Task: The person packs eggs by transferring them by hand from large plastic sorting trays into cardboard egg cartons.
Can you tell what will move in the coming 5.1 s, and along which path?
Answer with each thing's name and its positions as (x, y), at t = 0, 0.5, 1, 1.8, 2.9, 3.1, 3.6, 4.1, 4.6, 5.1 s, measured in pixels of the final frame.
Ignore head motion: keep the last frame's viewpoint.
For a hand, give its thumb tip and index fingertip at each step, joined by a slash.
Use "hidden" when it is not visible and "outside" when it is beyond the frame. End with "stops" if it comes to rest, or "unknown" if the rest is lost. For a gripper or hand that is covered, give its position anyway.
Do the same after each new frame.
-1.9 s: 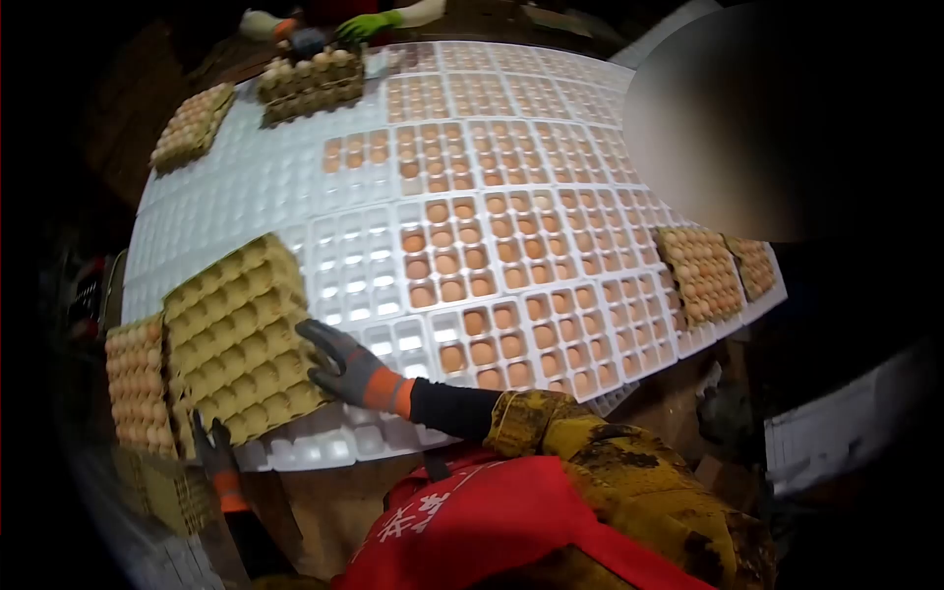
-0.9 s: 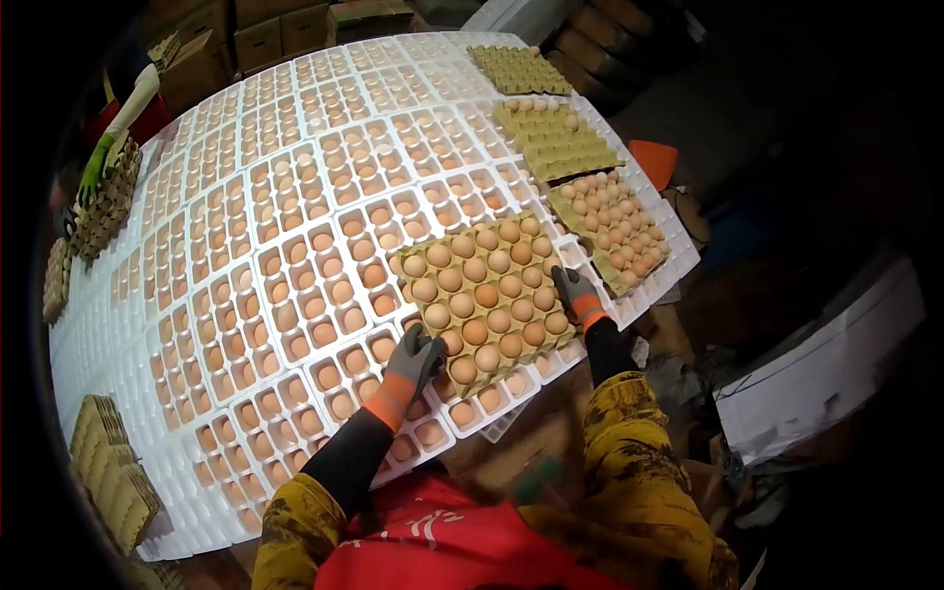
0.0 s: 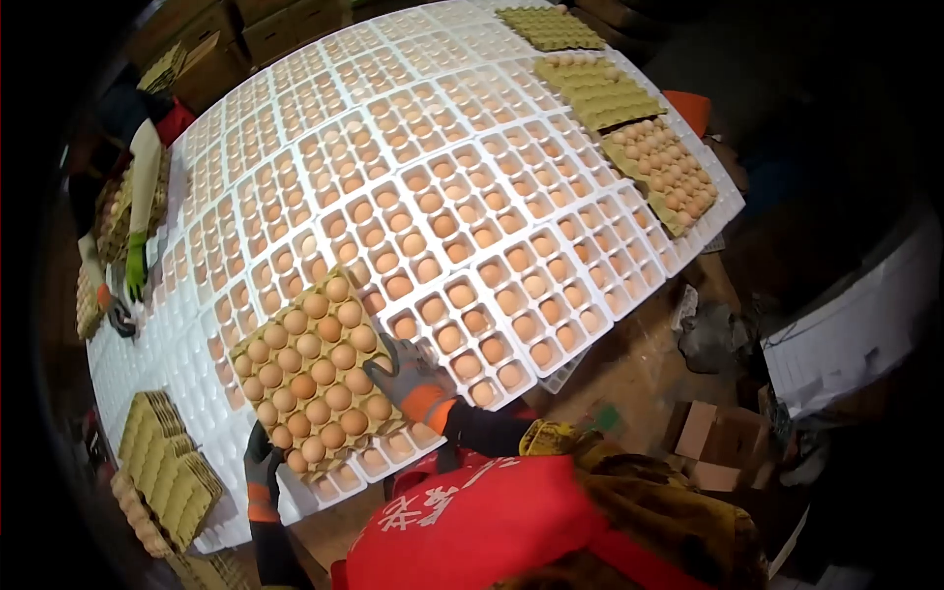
stack of empty cardboard egg trays: (167, 465) (167, 465) (167, 465) (167, 465) (167, 465) (167, 465) (167, 465) (167, 465) (170, 468) (122, 483)
cardboard tray of brown eggs: (662, 174) (662, 174) (662, 174) (653, 177) (531, 261) (360, 358) (305, 389) stops
left hand: (281, 445)/(264, 416) (329, 394)/(303, 372) (522, 234)/(509, 220) (648, 218)/(625, 212) (483, 296)/(461, 297) (298, 405)/(297, 403) (276, 425)/(262, 408) (178, 516)/(166, 514) (172, 510)/(175, 503) (139, 542)/(129, 529)
right hand: (368, 366)/(383, 337) (360, 280)/(342, 260) (548, 177)/(543, 151) (685, 144)/(685, 158) (607, 267)/(598, 248) (441, 336)/(434, 329) (356, 367)/(367, 360) (236, 450)/(203, 422) (179, 483)/(188, 445) (153, 519)/(148, 490)

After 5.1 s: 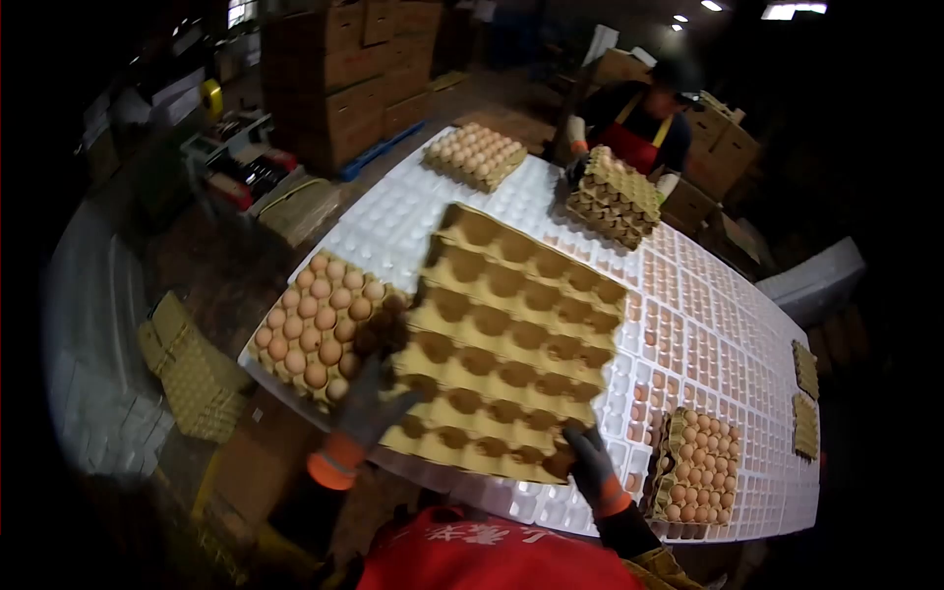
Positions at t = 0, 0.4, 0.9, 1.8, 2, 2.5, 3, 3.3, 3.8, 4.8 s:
stack of empty cardboard egg trays: (509, 347) (317, 296) (352, 300) stops
handful of brown eggs: hidden hidden hidden (664, 489) (657, 481) (634, 457) (609, 429) (538, 388) (525, 386) (527, 388)
handful of brown eggs: hidden hidden hidden (719, 499) (716, 494) (707, 480) (696, 463) (583, 408) (594, 415) (593, 416)
left hand: (419, 393)/(389, 349) (210, 304)/(212, 295) (505, 442)/(513, 426) (682, 494)/(686, 486) (682, 502)/(690, 486) (680, 474)/(683, 467) (619, 440)/(614, 420) (547, 401)/(546, 382) (516, 376)/(520, 353) (695, 457)/(701, 442)
right hand: (565, 436)/(569, 408) (360, 382)/(379, 337) (569, 512)/(571, 492) (719, 501)/(720, 485) (689, 503)/(692, 485) (702, 485)/(704, 469) (698, 469)/(699, 455) (584, 415)/(594, 399) (625, 411)/(630, 399) (734, 463)/(739, 451)

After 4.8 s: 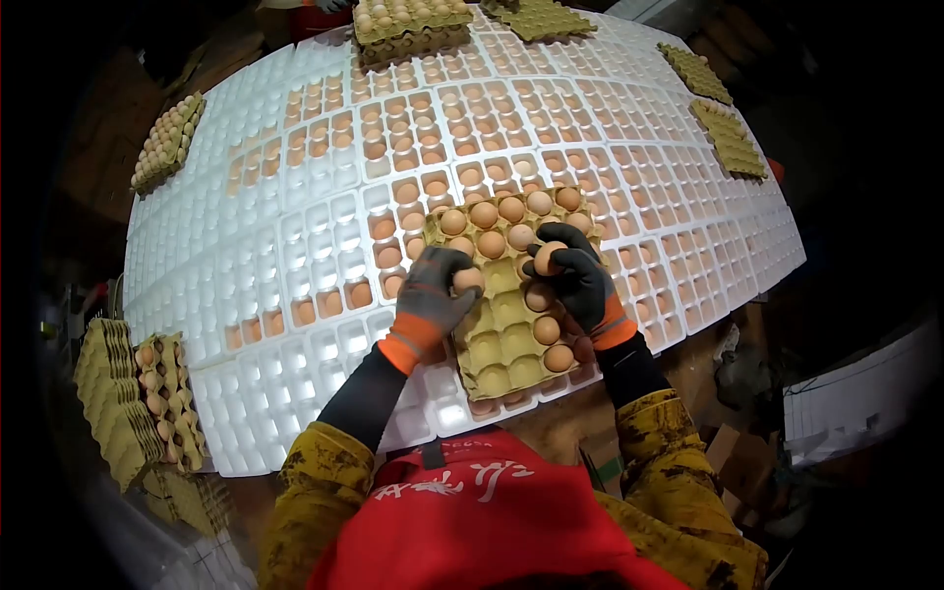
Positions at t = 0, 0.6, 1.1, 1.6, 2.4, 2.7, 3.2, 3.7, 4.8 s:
handful of brown eggs: (468, 280) (429, 276) (452, 222) (286, 344) (259, 360) (273, 360) stops
handful of brown eggs: (550, 258) (536, 253) (485, 215) (385, 321) (352, 339) stops
handful of brown eggs: hidden hidden hidden hidden hidden hidden (585, 348) (636, 315) (580, 275)
left hand: (470, 289)/(465, 261) (429, 271)/(436, 244) (452, 243)/(442, 206) (278, 348)/(280, 340) (252, 365)/(239, 335) (249, 365)/(248, 346) (531, 388)/(539, 351) (549, 339)/(544, 315) (538, 291)/(535, 283)
right hand: (548, 270)/(544, 246) (536, 266)/(534, 220) (499, 218)/(488, 192) (365, 315)/(358, 306) (343, 330)/(347, 308) (361, 339)/(347, 314) (600, 368)/(590, 337) (636, 316)/(625, 298) (576, 296)/(586, 260)

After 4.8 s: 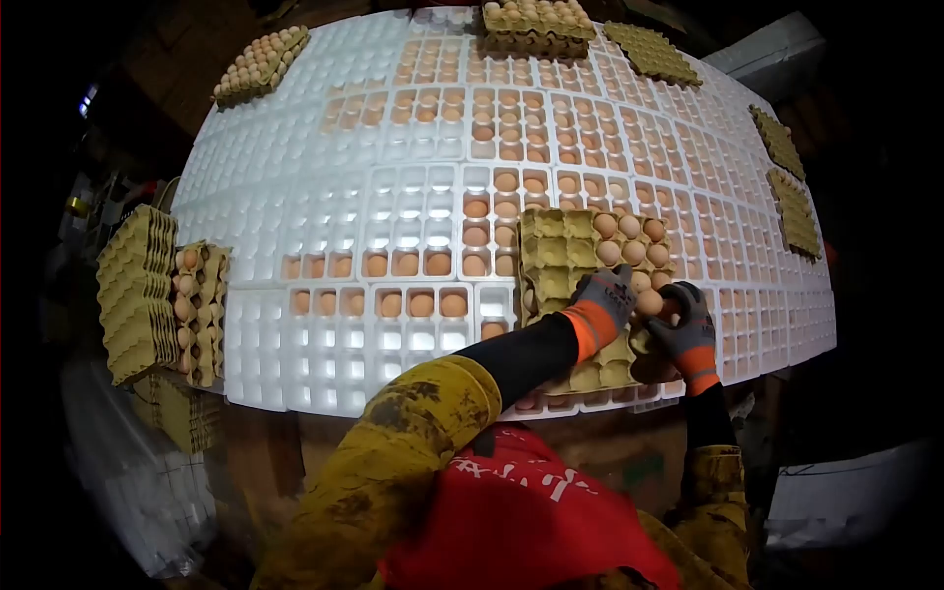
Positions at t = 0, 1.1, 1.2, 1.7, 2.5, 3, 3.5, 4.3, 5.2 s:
handful of brown eggs: hidden (419, 336) (407, 336) (400, 334) stops
handful of brown eggs: (651, 302) (484, 346) (503, 366) (494, 335) stops
handful of brown eggs: hidden hidden hidden hidden (700, 360) (705, 330) (696, 319) (464, 364) (488, 371)
handful of brown eggs: hidden hidden hidden hidden hidden (624, 277) (639, 282) (340, 380) (404, 361)
left hand: (613, 306)/(611, 299) (405, 351)/(410, 324) (394, 352)/(402, 321) (362, 337)/(367, 318) (392, 344)/(394, 336) (623, 307)/(645, 272) (643, 306)/(649, 277) (351, 386)/(335, 359) (395, 369)/(398, 346)
right hand: (649, 319)/(665, 290) (464, 339)/(471, 321) (480, 356)/(489, 335) (526, 420)/(523, 392) (698, 356)/(704, 330) (706, 335)/(715, 303) (698, 327)/(715, 306) (457, 387)/(455, 358) (512, 416)/(509, 389)

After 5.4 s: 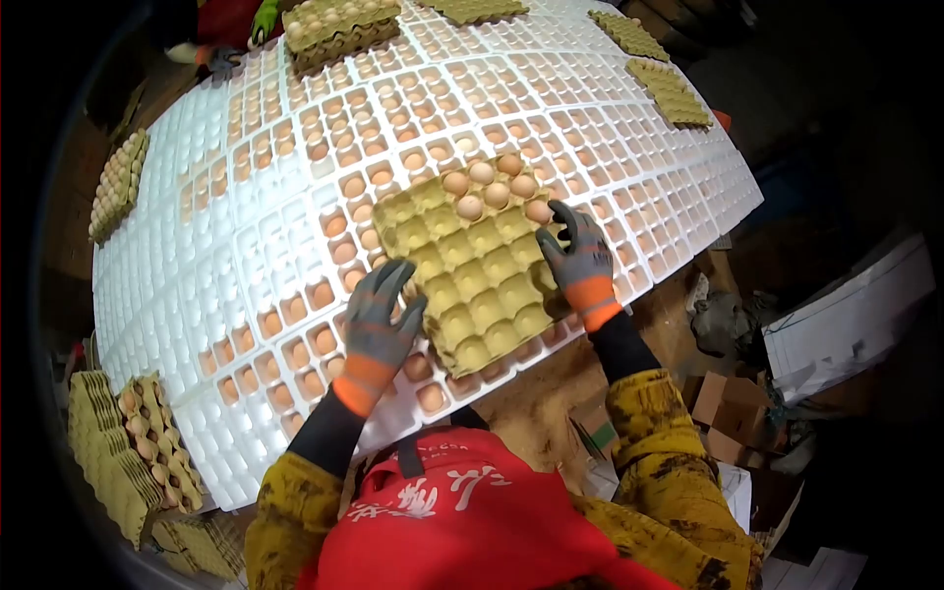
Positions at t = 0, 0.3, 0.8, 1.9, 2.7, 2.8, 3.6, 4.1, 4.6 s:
handful of brown eggs: hidden (461, 179) (492, 174) (386, 224) (322, 447) (314, 449) (284, 459) hidden hidden
handful of brown eggs: (540, 211) (560, 190) (564, 159) (523, 237) (363, 435) (367, 434) (360, 434) hidden hidden
single brown egg: (509, 164) (509, 164) (509, 164) (509, 164) (509, 164) (509, 164) (509, 164) (507, 164) (601, 176)
left hand: (419, 300)/(410, 266) (482, 209)/(484, 188) (509, 200)/(503, 177) (372, 200)/(400, 209) (340, 463)/(320, 439) (333, 467)/(317, 439) (297, 465)/(261, 445) (355, 393)/(329, 357) (427, 349)/(418, 310)
right hand: (537, 236)/(552, 207) (570, 187)/(560, 181) (560, 169)/(555, 144) (533, 237)/(503, 220) (378, 433)/(370, 408) (383, 429)/(380, 406) (276, 444)/(256, 421) (496, 169)/(520, 155) (624, 185)/(610, 173)

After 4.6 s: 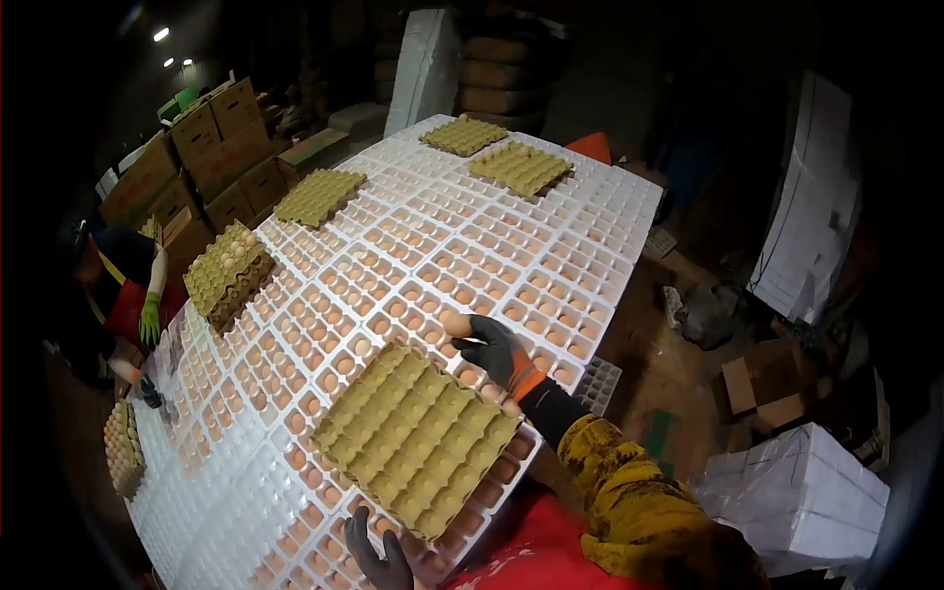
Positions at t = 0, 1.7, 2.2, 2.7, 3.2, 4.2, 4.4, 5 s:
cardboard tray of brown eggs: (417, 437) (426, 379) (419, 424) (384, 512) (342, 497) hidden hidden hidden
cardboard tray with a few eggs: (521, 167) (517, 147) (339, 257) (294, 422) (253, 438) hidden hidden hidden
left hand: (386, 536)/(362, 513) (458, 424)/(425, 415) (457, 414)/(415, 420) (402, 535)/(365, 541) unknown
right hand: (475, 323)/(463, 317) (543, 161)/(533, 160) (374, 262)/(361, 263) (387, 360)/(383, 338) unknown

